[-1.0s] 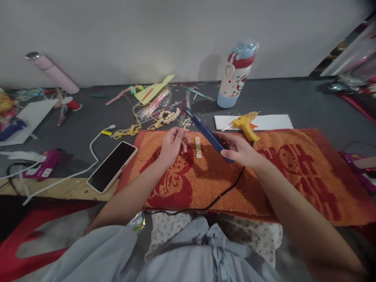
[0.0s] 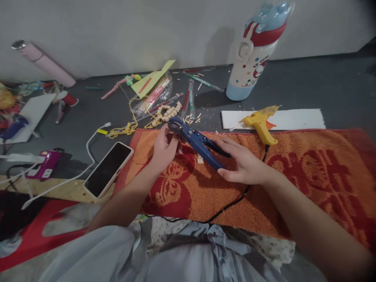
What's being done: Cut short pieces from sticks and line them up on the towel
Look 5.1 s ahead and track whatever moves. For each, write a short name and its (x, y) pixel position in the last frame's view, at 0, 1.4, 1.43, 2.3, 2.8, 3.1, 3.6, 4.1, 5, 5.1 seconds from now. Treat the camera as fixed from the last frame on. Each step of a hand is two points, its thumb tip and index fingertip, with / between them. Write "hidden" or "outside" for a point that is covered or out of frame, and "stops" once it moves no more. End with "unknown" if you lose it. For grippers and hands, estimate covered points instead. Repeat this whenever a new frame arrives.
left hand: (182, 129)/(180, 132) (180, 128)/(179, 131) (180, 129)/(180, 132) (208, 154)/(202, 144) (180, 130)/(184, 136) (183, 132)/(184, 140) (181, 134)/(183, 142) (183, 134)/(181, 142) (182, 135)/(180, 146) (183, 136)/(180, 146)
right hand: (216, 171)/(206, 144) (216, 160)/(205, 144) (216, 160)/(204, 144) (200, 162)/(203, 152) (206, 160)/(211, 148) (206, 162)/(211, 150) (206, 164)/(210, 148) (207, 163)/(211, 150) stops

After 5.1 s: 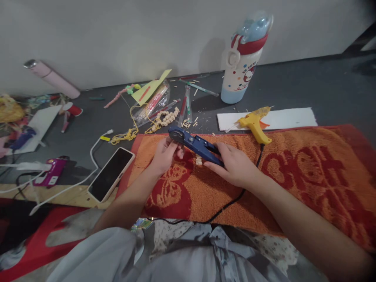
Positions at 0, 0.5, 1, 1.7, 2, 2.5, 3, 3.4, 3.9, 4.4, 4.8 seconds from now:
blue cutting pliers: (194, 144) (195, 144) (196, 143) (196, 142) (195, 141) (193, 134) (192, 128) (194, 131) stops
left hand: (181, 138)/(178, 149) (185, 137)/(176, 149) (184, 138)/(177, 149) (182, 135)/(180, 141) (182, 134)/(181, 141) (180, 128)/(178, 136) (180, 123)/(179, 129) (181, 125)/(181, 131) (178, 131)/(179, 136) (179, 128)/(178, 135) (180, 126)/(179, 133)
right hand: (204, 163)/(210, 151) (205, 163)/(210, 150) (206, 160)/(212, 151) (205, 160)/(210, 153) (204, 159)/(209, 153) (202, 152)/(206, 144) (198, 141)/(207, 144) (200, 144)/(208, 145) (201, 148)/(206, 142) (201, 147)/(207, 143) (201, 147)/(209, 144)

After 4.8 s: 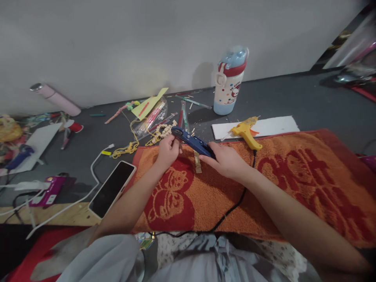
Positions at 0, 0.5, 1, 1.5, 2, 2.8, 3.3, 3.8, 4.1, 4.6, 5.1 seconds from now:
right hand: (200, 156)/(207, 153) (201, 157)/(205, 146) (201, 160)/(205, 141) (201, 158)/(205, 141) (202, 156)/(207, 146) (202, 156)/(209, 153) (202, 157)/(207, 150) (202, 156)/(206, 150) (202, 156)/(207, 151) (202, 156)/(208, 152) (202, 156)/(210, 152)

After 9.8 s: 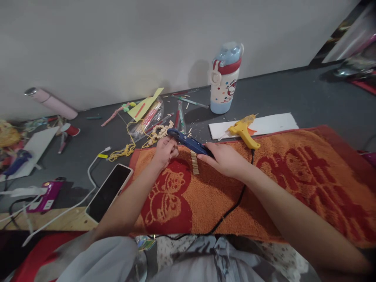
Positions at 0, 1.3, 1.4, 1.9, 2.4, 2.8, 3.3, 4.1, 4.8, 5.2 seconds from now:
blue cutting pliers: (190, 143) (188, 141) (188, 141) (188, 141) (189, 142) (190, 142) (194, 136) (189, 142) stops
left hand: (180, 137)/(174, 147) (177, 139)/(173, 147) (177, 140)/(173, 148) (177, 141)/(172, 150) (176, 145)/(170, 152) (175, 143)/(169, 151) (178, 137)/(178, 143) unknown
right hand: (198, 156)/(204, 153) (199, 158)/(203, 146) (199, 157)/(203, 147) (199, 158)/(203, 149) (199, 159)/(204, 152) (200, 156)/(205, 153) (203, 149)/(207, 147) (199, 157)/(203, 150) stops

